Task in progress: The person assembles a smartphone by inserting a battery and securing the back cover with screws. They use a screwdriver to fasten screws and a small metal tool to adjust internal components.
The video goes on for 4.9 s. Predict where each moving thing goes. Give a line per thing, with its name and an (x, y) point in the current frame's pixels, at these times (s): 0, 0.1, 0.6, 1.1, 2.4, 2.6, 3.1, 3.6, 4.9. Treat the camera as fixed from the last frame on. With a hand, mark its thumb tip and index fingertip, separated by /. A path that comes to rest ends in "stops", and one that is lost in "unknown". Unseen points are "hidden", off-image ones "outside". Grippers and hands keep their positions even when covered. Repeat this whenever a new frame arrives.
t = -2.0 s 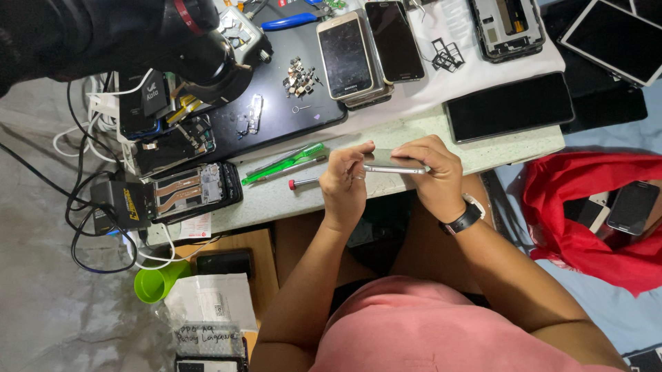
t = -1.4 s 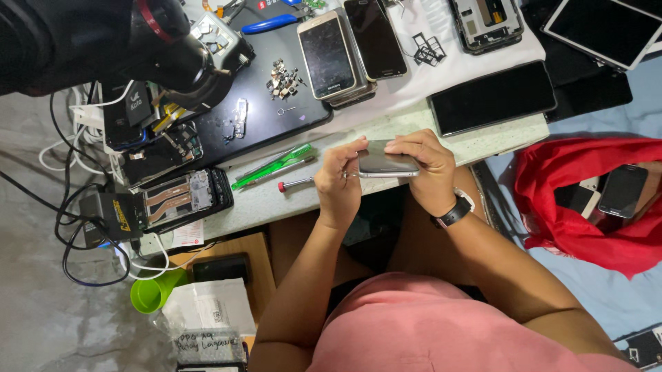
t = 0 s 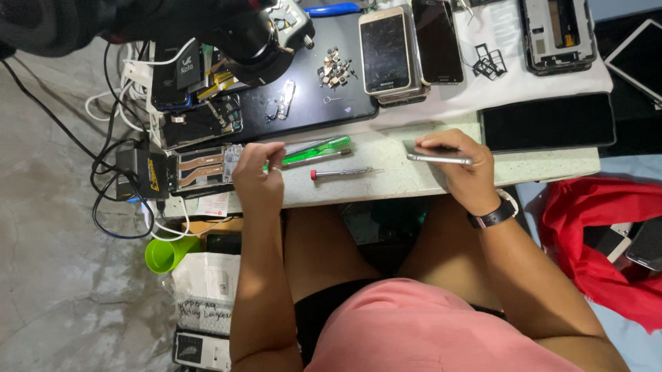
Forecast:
small metal SIM ejector pin: (332, 99) (332, 99) (331, 107) (335, 115) hidden hidden hidden hidden hidden
left hand: (285, 148)/(283, 144) (300, 140)/(299, 135) (329, 123)/(329, 108) (326, 127)/(333, 119) (448, 166)/(477, 145) (449, 169)/(476, 147) (465, 181)/(482, 164) (460, 160)/(471, 155) (440, 149)/(458, 129)

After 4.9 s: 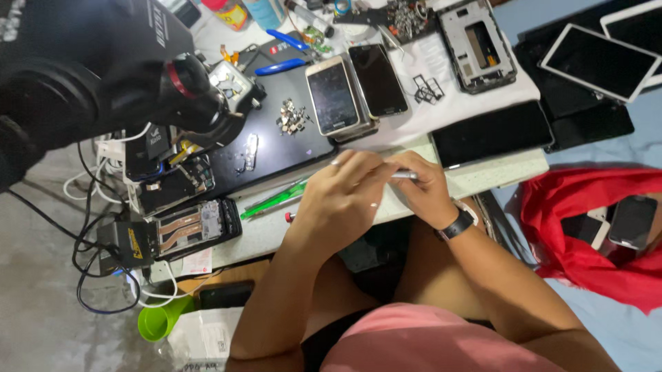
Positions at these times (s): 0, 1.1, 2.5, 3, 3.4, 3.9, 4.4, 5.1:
silver smartphone without back cover: (399, 175) (393, 176) (402, 174) (402, 172) (402, 171) (403, 157) stops
left hand: (380, 183)/(391, 164) (390, 170)/(395, 154) (391, 186)/(405, 180) (391, 181)/(403, 173) (399, 171)/(395, 167) (401, 161)/(399, 156) (386, 155)/(380, 148) (393, 165)/(385, 164)
right hand: (392, 178)/(388, 164) (388, 178)/(390, 163) (390, 173)/(385, 164) (392, 174)/(389, 169) (388, 172)/(387, 169) (395, 172)/(403, 146) (403, 160)/(410, 148) (403, 164)/(412, 150)

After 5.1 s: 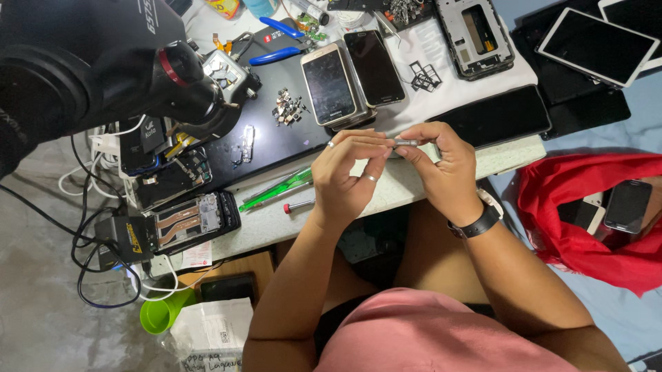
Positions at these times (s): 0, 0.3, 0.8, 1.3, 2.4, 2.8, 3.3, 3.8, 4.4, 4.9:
silver smartphone without back cover: (395, 144) (391, 152) (384, 173) (381, 176) (403, 173) (412, 166) (416, 169) (413, 162) (392, 154) (387, 157)
left hand: (389, 150)/(382, 149) (387, 171)/(382, 175) (386, 196)/(377, 202) (387, 206)/(388, 202) (392, 182)/(394, 178) (387, 171)/(400, 154) (401, 161)/(408, 148) (395, 159)/(403, 144) (373, 148)/(374, 143) (351, 148)/(351, 141)
right hand: (400, 150)/(409, 135) (399, 159)/(404, 147) (395, 182)/(398, 174) (392, 189)/(394, 180) (397, 171)/(398, 164) (398, 165)/(400, 159) (400, 164)/(405, 157) (399, 160)/(404, 154) (392, 157)/(402, 150) (397, 160)/(404, 153)

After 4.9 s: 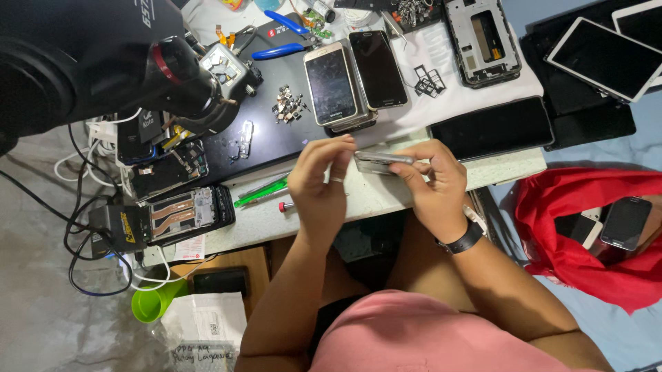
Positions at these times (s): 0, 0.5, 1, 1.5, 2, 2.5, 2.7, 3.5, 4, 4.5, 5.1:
silver smartphone without back cover: (386, 161) (411, 166) (399, 182) (396, 179) (379, 172) (390, 164) (390, 165) (390, 167) (388, 167) (387, 166) (392, 160)
left hand: (349, 151)/(349, 145) (374, 172)/(374, 165) (359, 164)/(360, 157) (379, 156)/(383, 155) (334, 166)/(341, 160) (355, 172)/(356, 167) (357, 172)/(356, 166) (358, 174)/(359, 165) (350, 176)/(360, 161) (348, 177)/(358, 164) (359, 163)/(360, 154)
right hand: (396, 165)/(403, 158) (424, 167)/(433, 157) (395, 190)/(406, 180) (372, 188)/(390, 153) (380, 172)/(381, 164) (379, 165)/(390, 157) (377, 164)/(390, 158) (377, 165)/(390, 157) (375, 165)/(388, 157) (377, 163)/(388, 157) (379, 159)/(392, 154)

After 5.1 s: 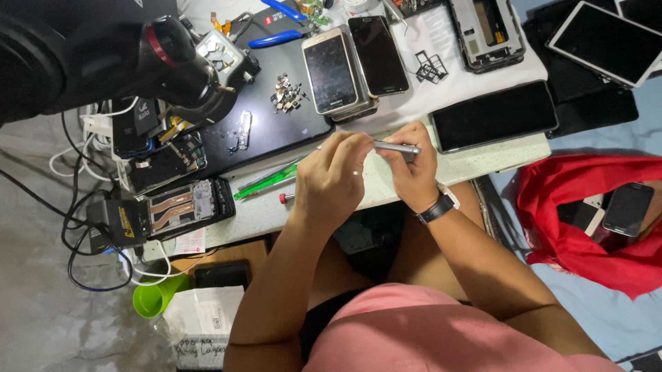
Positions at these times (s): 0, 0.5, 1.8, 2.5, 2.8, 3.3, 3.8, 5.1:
silver smartphone without back cover: (394, 148) (397, 147) hidden hidden hidden (401, 131) (403, 131) (393, 131)
left hand: (363, 148)/(365, 139) (360, 151)/(368, 136) (375, 128)/(370, 117) (369, 130)/(373, 118) (376, 124)/(376, 115) (375, 135)/(385, 104) (367, 130)/(365, 128) (348, 139)/(347, 128)
right hand: (381, 147)/(395, 142) (382, 146)/(396, 140) (384, 136)/(379, 123) (395, 137)/(380, 124) (397, 133)/(380, 120) (385, 130)/(402, 107) (381, 131)/(393, 115) (391, 145)/(397, 130)

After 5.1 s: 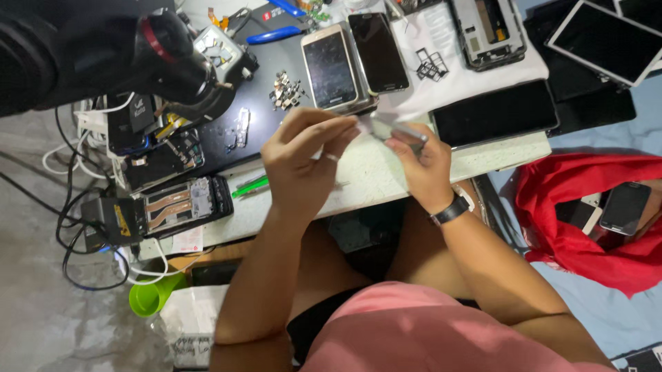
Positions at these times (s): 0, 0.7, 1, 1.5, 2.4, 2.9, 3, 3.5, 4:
silver smartphone without back cover: (393, 130) (413, 122) (415, 133) (398, 135) (402, 133) (395, 126) (395, 127) (398, 131) (397, 134)
small metal SIM ejector pin: hidden (400, 197) hidden hidden (385, 206) (403, 216) (406, 217) (408, 216) (383, 135)
left hand: (348, 137)/(347, 127) (393, 192)/(386, 185) (405, 210)/(399, 204) (405, 214)/(398, 207) (383, 207)/(375, 201) (404, 217)/(395, 213) (404, 217)/(396, 213) (403, 218)/(395, 212) (376, 149)/(370, 147)
right hand: (391, 144)/(397, 128) (423, 122)/(405, 109) (429, 121)/(394, 109) (424, 153)/(386, 120) (438, 120)/(390, 107) (397, 137)/(379, 115) (395, 141)/(382, 111) (402, 128)/(387, 108) (407, 124)/(390, 105)

